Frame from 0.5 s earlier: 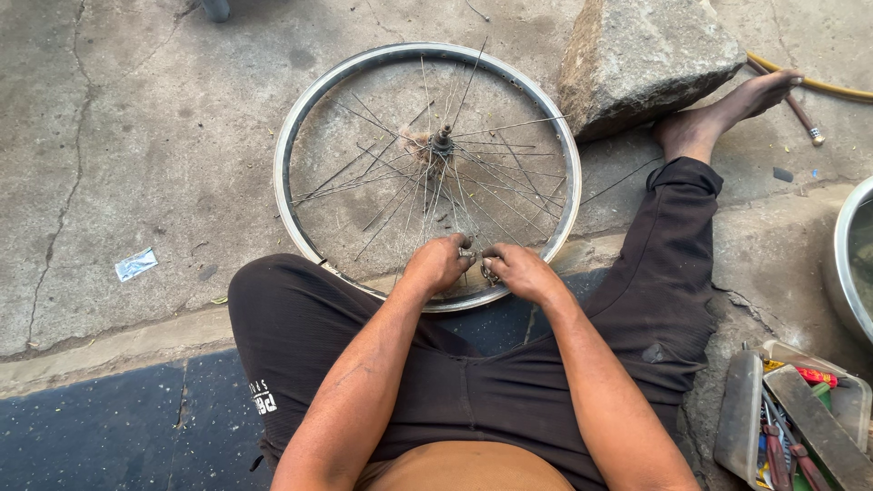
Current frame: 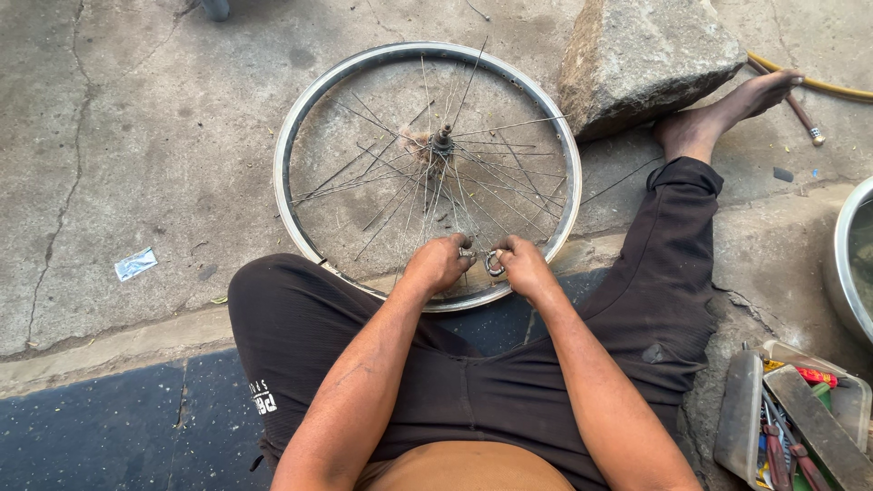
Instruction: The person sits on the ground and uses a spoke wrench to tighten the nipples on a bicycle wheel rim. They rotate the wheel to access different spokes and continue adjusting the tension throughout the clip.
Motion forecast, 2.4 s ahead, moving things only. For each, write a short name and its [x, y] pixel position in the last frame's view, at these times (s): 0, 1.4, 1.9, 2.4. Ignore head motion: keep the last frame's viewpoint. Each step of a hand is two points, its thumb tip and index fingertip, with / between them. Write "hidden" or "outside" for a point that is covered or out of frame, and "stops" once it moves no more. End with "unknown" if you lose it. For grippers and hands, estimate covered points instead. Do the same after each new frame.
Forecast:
round metal spoke wrench: [494, 263] [488, 271] [489, 272] [475, 272]
right hand: [498, 251]/[494, 247] [479, 253]/[488, 255] [479, 262]/[482, 258] [480, 269]/[490, 258]

